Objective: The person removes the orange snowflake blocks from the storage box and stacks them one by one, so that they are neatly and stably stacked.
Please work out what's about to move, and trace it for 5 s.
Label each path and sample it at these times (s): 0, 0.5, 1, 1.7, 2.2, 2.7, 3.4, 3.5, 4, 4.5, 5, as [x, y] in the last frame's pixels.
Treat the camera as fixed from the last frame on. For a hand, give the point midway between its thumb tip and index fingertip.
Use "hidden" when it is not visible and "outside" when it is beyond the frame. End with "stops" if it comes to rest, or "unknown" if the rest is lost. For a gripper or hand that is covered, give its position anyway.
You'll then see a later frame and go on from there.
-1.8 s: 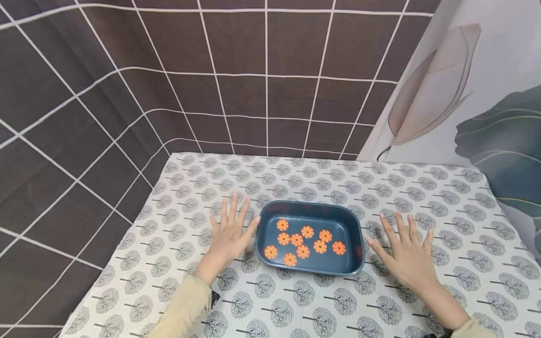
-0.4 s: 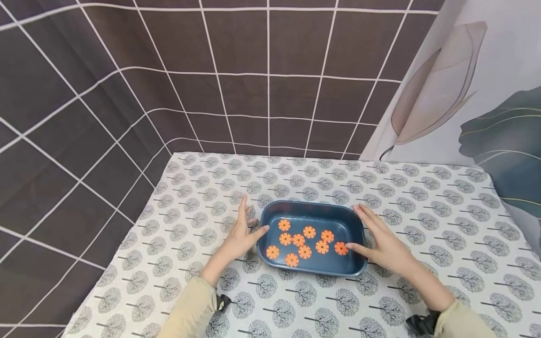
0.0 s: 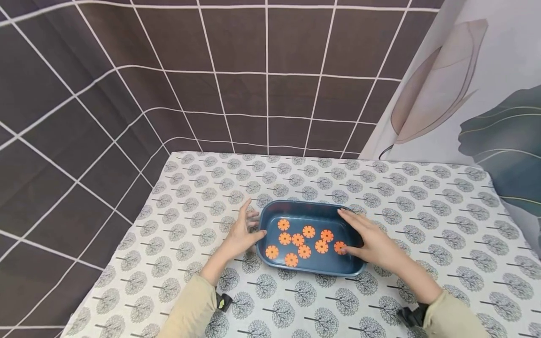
orange snowflake block: [340, 248] [340, 248] [340, 248] [339, 246] [338, 246] [337, 247] [338, 243] [340, 241] [360, 233] [376, 242] [378, 249]
left hand: [261, 216] [266, 221] [267, 224] stops
right hand: [344, 231] [340, 238] [337, 244] [339, 248] [341, 250] [342, 253] [340, 246] [342, 244] [364, 237] [379, 247] [378, 253]

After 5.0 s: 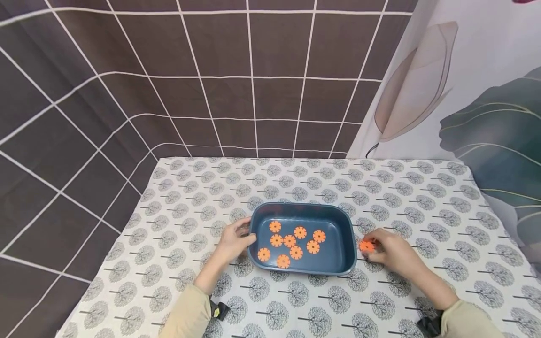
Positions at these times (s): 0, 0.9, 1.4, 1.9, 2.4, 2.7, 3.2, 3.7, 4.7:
right hand: [368, 250] [364, 253] [365, 250] [372, 236] [358, 230] [347, 231] [326, 237] [322, 237] [319, 240]

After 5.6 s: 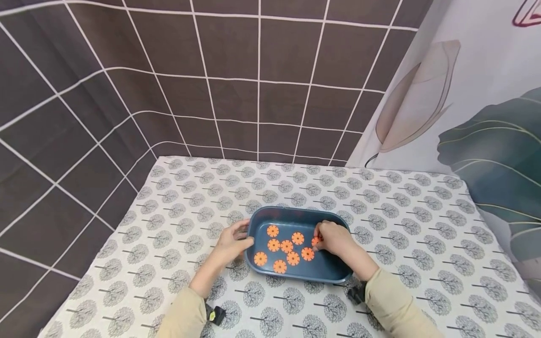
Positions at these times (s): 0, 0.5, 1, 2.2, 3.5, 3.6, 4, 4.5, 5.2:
orange snowflake block: [317, 242] [316, 243] [317, 240] [335, 236] [366, 252] [366, 253] [362, 255] stops
right hand: [318, 245] [318, 245] [316, 245] [337, 239] [368, 256] [368, 257] [363, 259] stops

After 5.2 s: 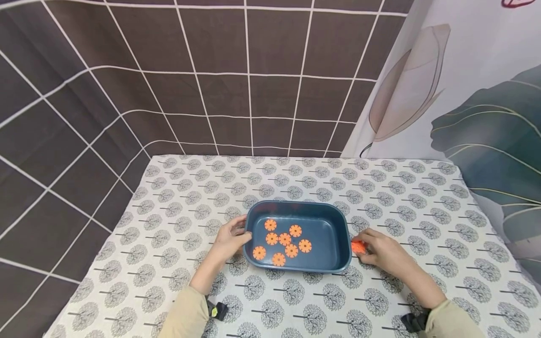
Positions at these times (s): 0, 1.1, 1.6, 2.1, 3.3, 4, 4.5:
right hand: [359, 251] [359, 251] [361, 250] [366, 243] [325, 228] [307, 244] [305, 249]

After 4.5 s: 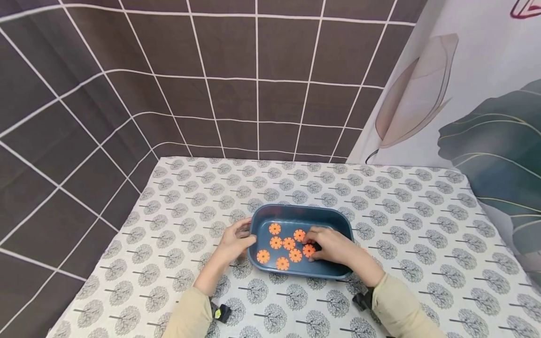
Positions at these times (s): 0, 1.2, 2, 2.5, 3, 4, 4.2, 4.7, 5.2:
orange snowflake block: [309, 251] [308, 249] [307, 244] [317, 242] [334, 237] [370, 238] [369, 241] [364, 251] [364, 252]
right hand: [309, 253] [307, 253] [307, 247] [317, 245] [335, 239] [371, 241] [371, 244] [367, 253] [366, 255]

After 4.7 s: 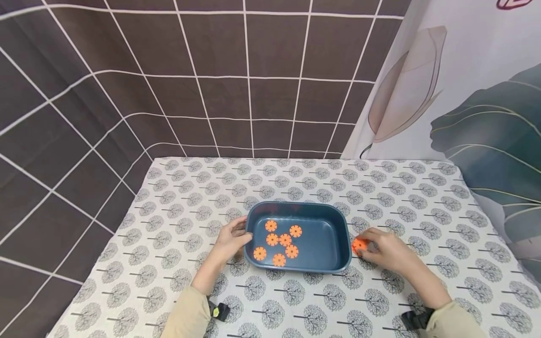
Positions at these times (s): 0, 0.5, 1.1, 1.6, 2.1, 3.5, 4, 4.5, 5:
right hand: [363, 247] [362, 249] [361, 250] [360, 248] [363, 240] [321, 237] [301, 246] [293, 255] [293, 256]

